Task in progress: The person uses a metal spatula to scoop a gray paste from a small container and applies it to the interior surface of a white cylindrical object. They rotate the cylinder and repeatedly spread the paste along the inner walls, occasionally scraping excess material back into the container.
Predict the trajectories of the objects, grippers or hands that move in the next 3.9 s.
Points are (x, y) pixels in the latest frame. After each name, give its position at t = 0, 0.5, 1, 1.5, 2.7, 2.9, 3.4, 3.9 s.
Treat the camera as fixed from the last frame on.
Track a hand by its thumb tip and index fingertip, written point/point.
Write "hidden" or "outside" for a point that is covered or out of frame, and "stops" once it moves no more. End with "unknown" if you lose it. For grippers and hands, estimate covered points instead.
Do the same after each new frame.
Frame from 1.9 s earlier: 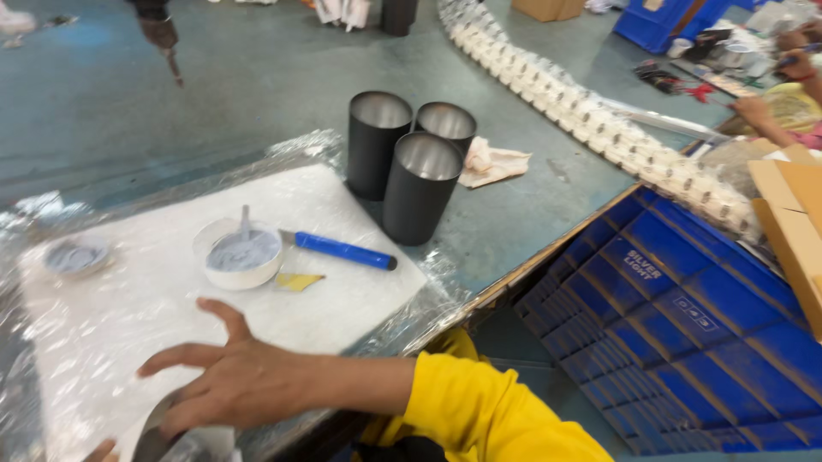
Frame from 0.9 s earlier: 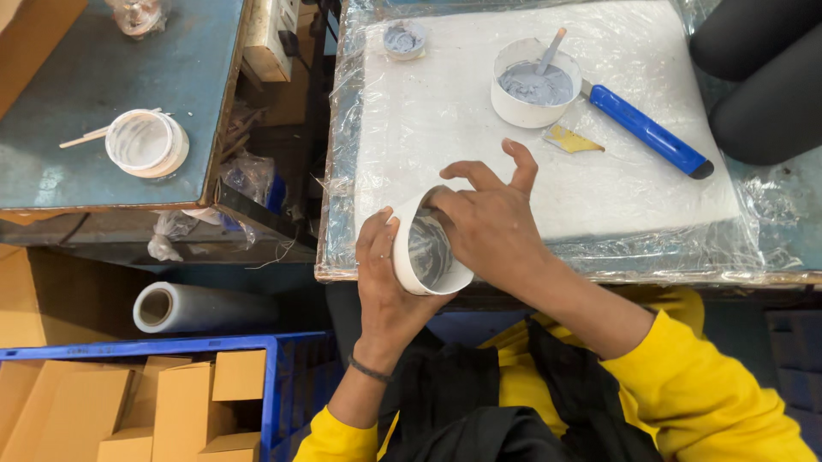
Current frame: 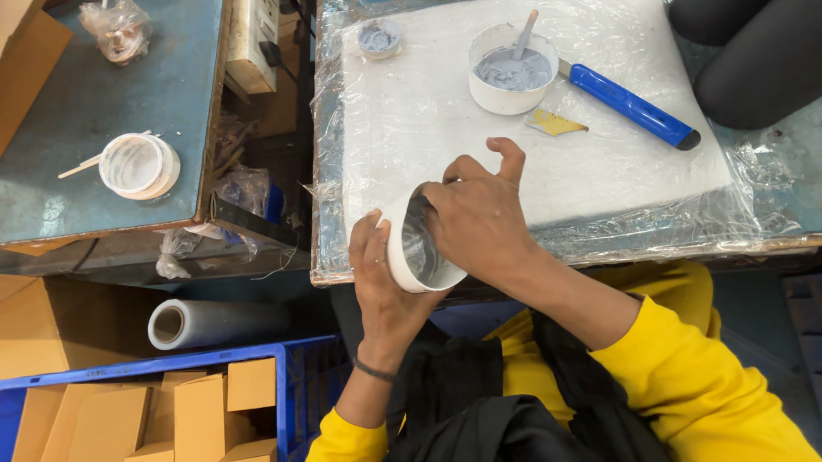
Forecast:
white cylindrical shell: (423, 240) (423, 243) (424, 243) (435, 250) (444, 243) stops
flat metal spatula blade: (423, 205) (433, 211) (440, 222) (453, 215) (465, 205) hidden hidden hidden
left hand: (457, 268)/(385, 225) (451, 263)/(387, 236) (445, 257)/(389, 241) (453, 292)/(400, 240) (475, 263)/(425, 248) (470, 260)/(418, 246) (473, 261)/(422, 247) (476, 254)/(424, 250)
right hand: (428, 207)/(425, 201) (434, 217)/(433, 206) (439, 235)/(441, 216) (458, 229)/(457, 213) (456, 235)/(452, 214) (461, 220)/(445, 209) (461, 216)/(446, 219) (459, 220)/(437, 215)

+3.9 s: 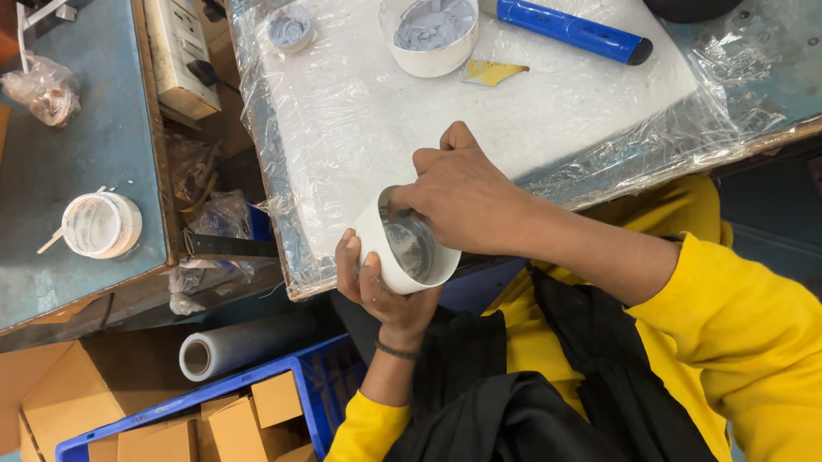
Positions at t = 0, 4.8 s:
white cylindrical shell: (406, 240) (315, 193)
left hand: (444, 241)/(375, 256) (365, 219)/(267, 189)

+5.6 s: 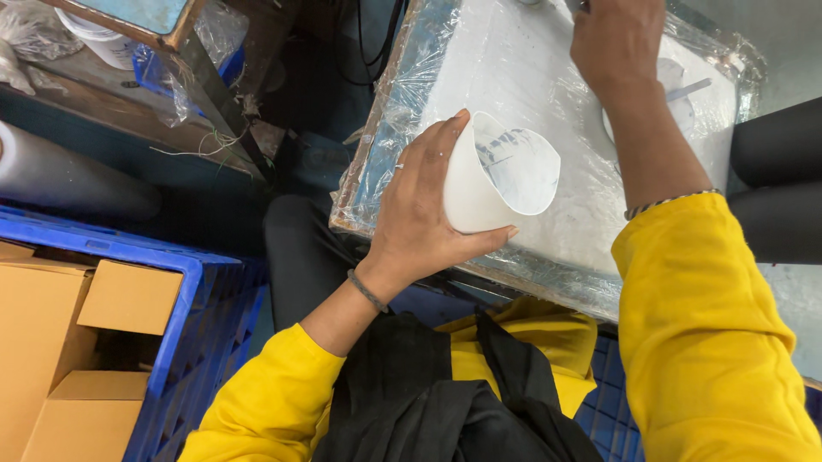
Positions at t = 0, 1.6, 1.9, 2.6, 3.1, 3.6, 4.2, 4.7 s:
white cylindrical shell: (500, 172) (498, 173) (496, 173) (502, 174) (502, 174) (500, 171) (499, 172) (498, 193)
flat metal spatula blade: (578, 6) outside (571, 13) (557, 21) (563, 26) (545, 33) (564, 46) (596, 163)
right hand: (587, 22)/(585, 4) outside (579, 13)/outside (564, 8)/(564, 5) (571, 9)/(574, 8) (548, 31)/(548, 27) (562, 54)/(606, 16) (615, 173)/(602, 172)

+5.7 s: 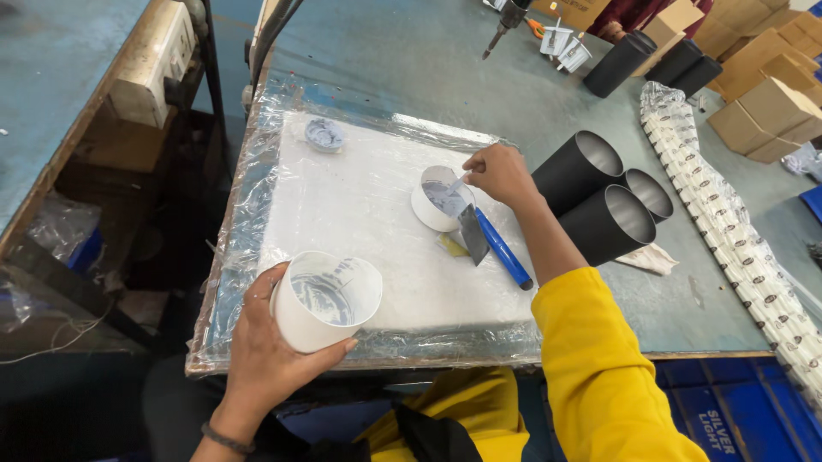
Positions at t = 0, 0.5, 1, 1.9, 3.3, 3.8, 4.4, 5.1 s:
white cylindrical shell: (326, 299) (328, 306) (339, 306) (351, 308) (354, 328) (350, 334) (349, 339) (342, 350)
small wooden stick: (459, 182) (462, 185) (347, 281) hidden hidden hidden hidden hidden
left hand: (349, 347)/(280, 269) (352, 348)/(286, 268) (346, 361)/(312, 264) (359, 355)/(336, 258) (360, 365)/(339, 295) (356, 368)/(329, 306) (359, 372)/(329, 315) (351, 362)/(326, 346)
right hand: (468, 177)/(467, 165) (489, 181)/(490, 174) (366, 281)/(362, 279) (366, 279)/(369, 275) (376, 304)/(376, 302) (375, 298)/(365, 297) (382, 326)/(378, 326) (374, 354)/(369, 351)

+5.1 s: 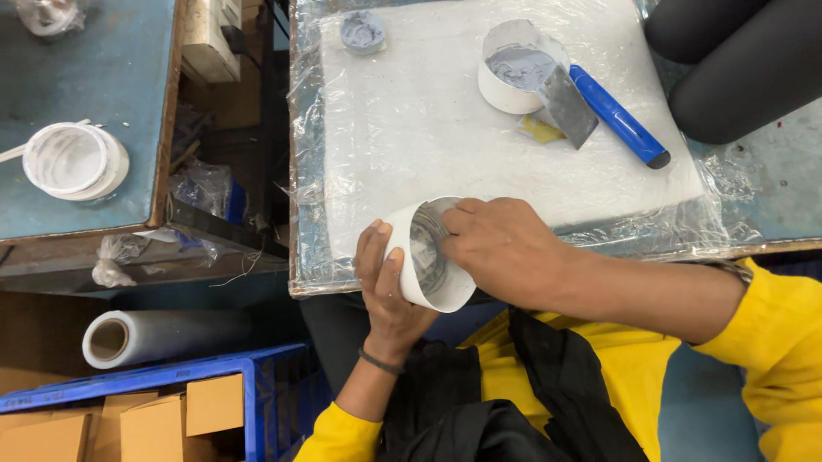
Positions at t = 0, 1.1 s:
left hand: (448, 263)/(399, 253) (450, 261)/(413, 266)

